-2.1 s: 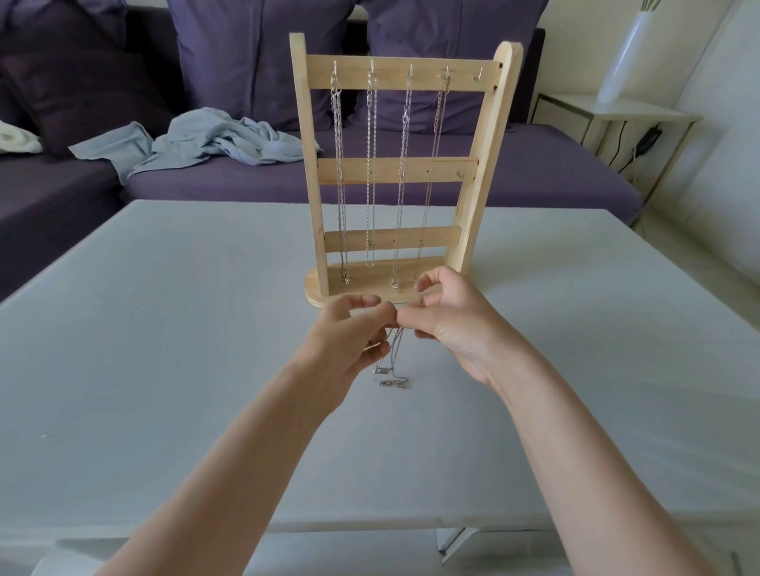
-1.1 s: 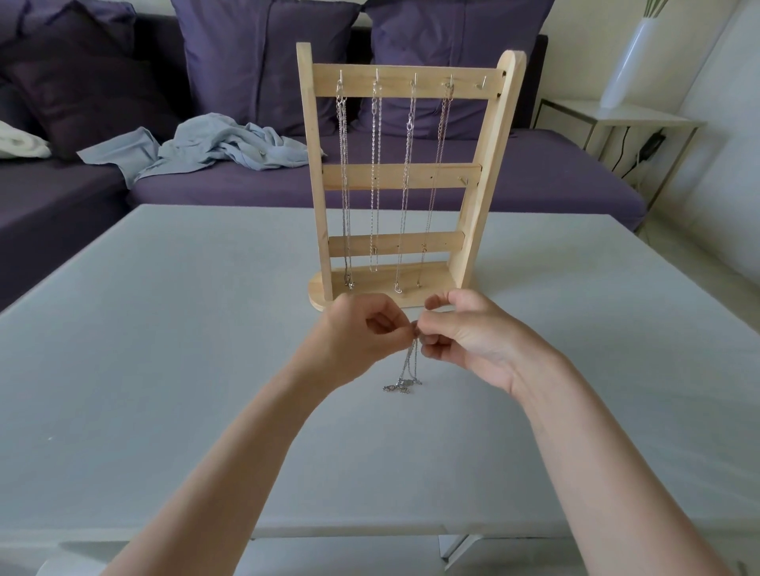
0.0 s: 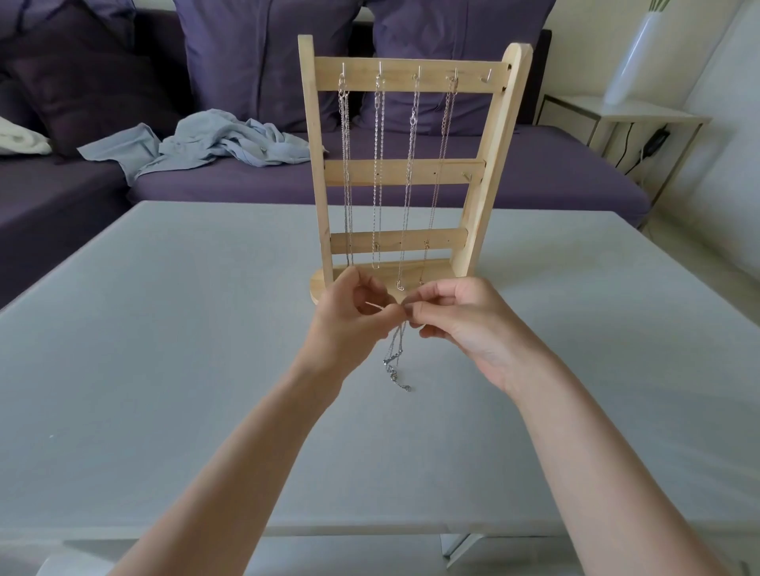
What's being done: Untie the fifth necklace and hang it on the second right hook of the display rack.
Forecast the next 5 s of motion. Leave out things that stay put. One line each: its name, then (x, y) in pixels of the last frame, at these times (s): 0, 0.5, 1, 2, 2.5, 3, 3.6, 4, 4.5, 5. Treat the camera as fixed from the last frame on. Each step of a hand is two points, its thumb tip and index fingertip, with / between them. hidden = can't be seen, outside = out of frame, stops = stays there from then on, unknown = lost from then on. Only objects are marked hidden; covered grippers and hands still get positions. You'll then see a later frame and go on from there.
silver pendant necklace: (394, 353) (402, 364) (408, 376) (408, 363) (407, 356) (400, 361) (404, 352) (372, 347) (391, 352) (398, 359)
left hand: (397, 309)/(385, 295) (401, 322)/(390, 305) (398, 351)/(404, 319) (408, 318)/(410, 330) (410, 307)/(409, 316) (403, 315)/(405, 323) (404, 310)/(404, 315) (380, 283)/(375, 293) (400, 310)/(394, 300) (405, 323)/(393, 298)
right hand: (399, 314)/(399, 311) (402, 328)/(392, 321) (404, 345)/(405, 354) (409, 315)/(404, 325) (406, 311)/(409, 321) (403, 319)/(407, 323) (404, 310)/(405, 323) (409, 305)/(414, 311) (399, 320)/(402, 313) (408, 324)/(416, 298)

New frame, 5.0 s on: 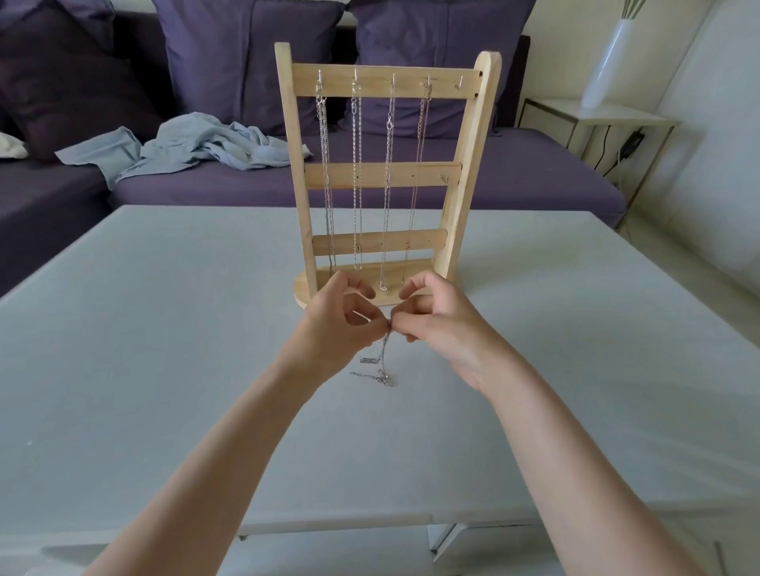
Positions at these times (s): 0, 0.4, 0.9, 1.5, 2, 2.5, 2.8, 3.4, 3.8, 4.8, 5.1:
silver pendant necklace: (380, 357) (396, 376) (402, 379) (388, 356) (386, 362) (387, 363) (387, 362) (380, 377) (390, 366) (389, 362) (391, 356)
left hand: (386, 322)/(375, 298) (397, 351)/(403, 312) (396, 347)/(401, 342) (395, 318)/(389, 321) (392, 324)/(387, 326) (386, 332)/(378, 329) (379, 327)/(374, 325) (377, 326)/(380, 331) (382, 328)/(384, 348) (367, 308)/(377, 357) (359, 301)/(369, 338)
right hand: (389, 322)/(397, 297) (390, 337)/(404, 312) (399, 351)/(403, 357) (392, 323)/(392, 315) (395, 328)/(400, 307) (396, 324)/(399, 300) (392, 323)/(399, 297) (397, 333)/(384, 342) (383, 324)/(387, 338) (398, 333)/(411, 338) (382, 326)/(387, 333)

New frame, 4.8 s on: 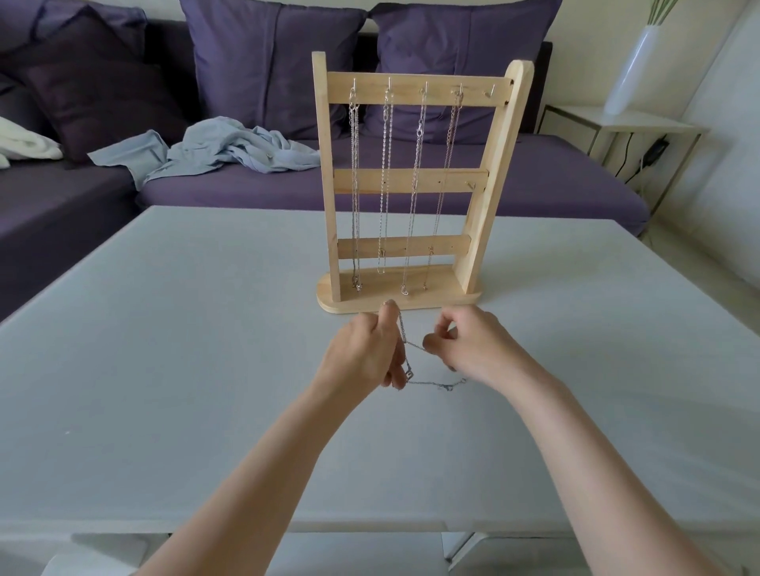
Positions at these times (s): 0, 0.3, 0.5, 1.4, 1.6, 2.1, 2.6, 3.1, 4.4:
silver pendant necklace: (412, 366) (415, 360) (417, 359) (417, 357) (416, 357) (420, 358) (418, 358) (419, 351) (418, 342)
left hand: (391, 312)/(400, 360) (383, 305)/(393, 342) (390, 306)/(399, 349) (409, 321)/(418, 337) (400, 308)/(415, 335) (410, 312)/(427, 340) (413, 332)/(416, 339) (408, 322)/(410, 336) (420, 337)/(416, 347)
right hand: (421, 338)/(434, 343) (407, 330)/(411, 337) (411, 321)/(412, 328) (423, 313)/(427, 319) (420, 312)/(425, 316) (432, 320)/(435, 315) (435, 316)/(447, 311) (429, 305)/(443, 296) (429, 318)/(432, 320)

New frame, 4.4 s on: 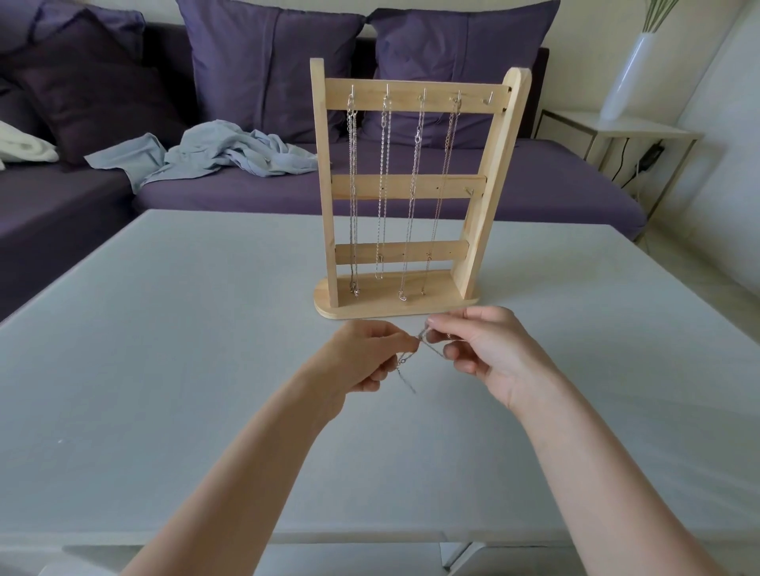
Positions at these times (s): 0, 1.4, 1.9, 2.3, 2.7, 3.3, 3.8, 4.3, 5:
silver pendant necklace: (416, 349) (414, 354) (418, 362) (423, 373) (414, 354) (406, 353) (397, 368) (397, 360) (399, 358)
left hand: (418, 344)/(413, 354) (408, 338)/(410, 347) (409, 351)/(413, 360) (416, 357)/(418, 367) (394, 330)/(404, 339) (384, 331)/(391, 338) (392, 327)/(400, 336) (382, 310)/(395, 319) (382, 312)/(396, 321)
right hand: (427, 325)/(430, 326) (408, 335)/(404, 337) (414, 353)/(418, 357) (419, 357)/(423, 362) (436, 349)/(439, 357) (428, 302)/(440, 304) (403, 343)/(401, 350) (404, 330)/(400, 347) (400, 335)/(402, 338)

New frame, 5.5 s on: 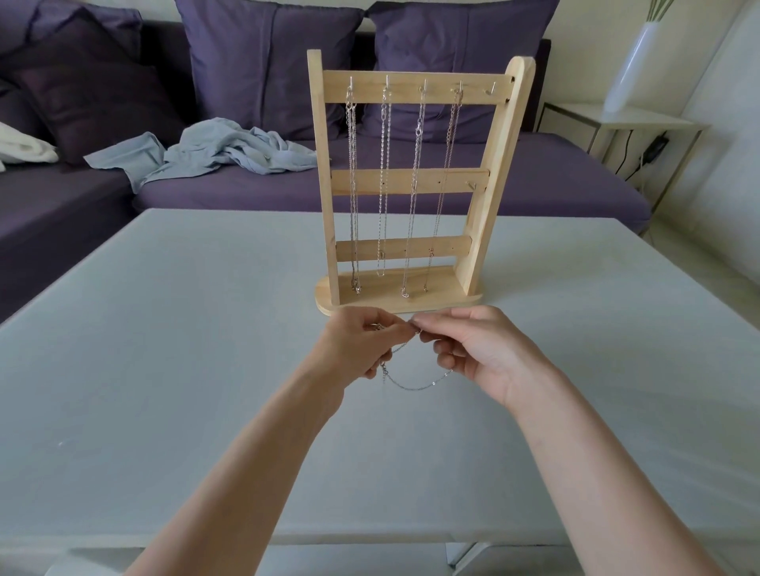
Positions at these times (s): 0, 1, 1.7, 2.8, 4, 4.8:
silver pendant necklace: (405, 359) (412, 353) (421, 369) (399, 341) (417, 358) (410, 361)
left hand: (414, 324)/(409, 334) (416, 328)/(418, 332) (420, 339)/(416, 358) (406, 312)/(410, 324) (408, 333)/(412, 347) (432, 334)/(426, 347)
right hand: (409, 323)/(409, 326) (412, 318)/(407, 307) (419, 344)/(415, 325) (412, 317)/(419, 295) (416, 335)/(425, 313) (421, 328)/(432, 311)

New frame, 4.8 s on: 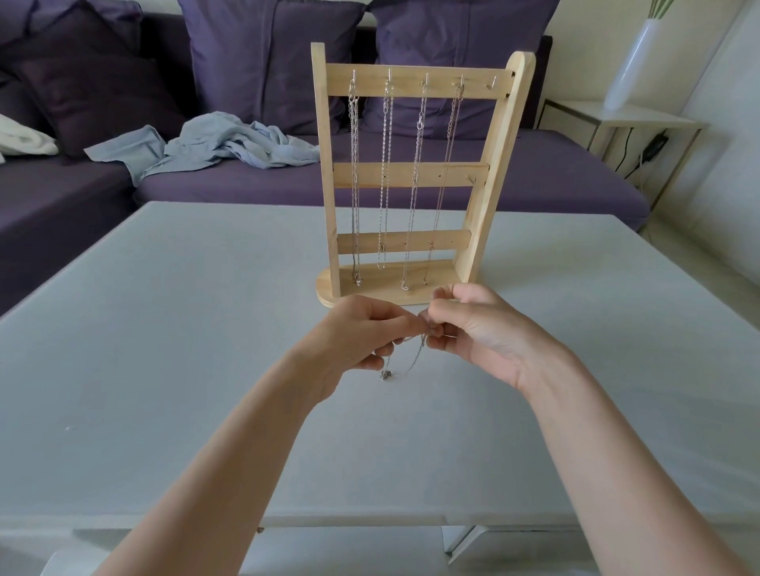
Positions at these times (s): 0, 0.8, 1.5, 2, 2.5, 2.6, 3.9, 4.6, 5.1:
silver pendant necklace: (410, 350) (393, 356) (390, 370) (394, 366) (421, 340) (421, 337) (425, 358) (410, 368) (405, 356)
left hand: (431, 324)/(426, 337) (399, 308)/(407, 327) (394, 310)/(403, 329) (400, 309)/(404, 324) (409, 308)/(420, 325) (418, 310)/(426, 327) (417, 321)/(423, 321) (414, 334)/(406, 336) (410, 316)/(401, 311)
right hand: (420, 318)/(432, 302) (404, 313)/(413, 285) (402, 320)/(413, 293) (408, 326)/(421, 297) (422, 313)/(439, 300) (421, 315)/(435, 297) (435, 320)/(445, 307) (415, 332)/(417, 312) (410, 322)/(419, 300)

